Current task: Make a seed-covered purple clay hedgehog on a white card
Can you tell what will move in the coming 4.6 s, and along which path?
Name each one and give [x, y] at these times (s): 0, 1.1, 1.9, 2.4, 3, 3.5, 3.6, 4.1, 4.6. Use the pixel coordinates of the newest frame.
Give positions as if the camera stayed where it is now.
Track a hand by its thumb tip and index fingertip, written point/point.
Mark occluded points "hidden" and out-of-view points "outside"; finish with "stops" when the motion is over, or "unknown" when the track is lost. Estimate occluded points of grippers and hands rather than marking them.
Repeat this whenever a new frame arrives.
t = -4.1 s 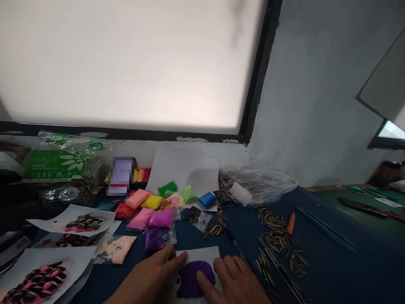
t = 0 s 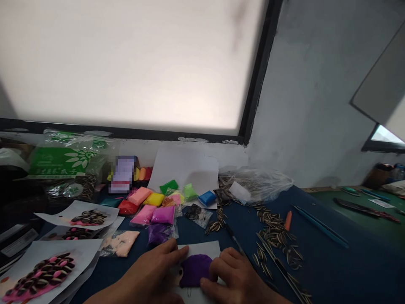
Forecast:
left hand: outside/[191, 250] [173, 301]/[192, 250] [176, 294]/[193, 252] [182, 290]/[194, 254] [180, 287]/[191, 250] [201, 260]/[197, 264] [204, 265]/[199, 266] [210, 273]/[208, 286] [213, 276]/[204, 292]
right hand: [210, 299]/[205, 284] [216, 265]/[213, 271] [210, 271]/[210, 264] [211, 269]/[204, 258] [214, 262]/[205, 248] [209, 270]/[207, 264] [202, 281]/[204, 271] [203, 275]/[202, 280] [213, 265]/[210, 276]

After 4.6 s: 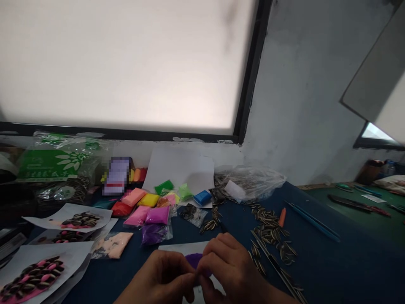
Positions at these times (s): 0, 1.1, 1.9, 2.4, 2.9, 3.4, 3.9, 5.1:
white card with hedgehog drawing: [191, 276] [191, 276] [191, 276] [192, 274] [187, 267] [190, 273] stops
right hand: [205, 262]/[202, 273] [209, 274]/[210, 278] [213, 260]/[213, 267] [217, 259]/[203, 247] [211, 239]/[200, 243] [211, 242]/[199, 226] [216, 259]/[209, 264] [208, 265]/[206, 264]

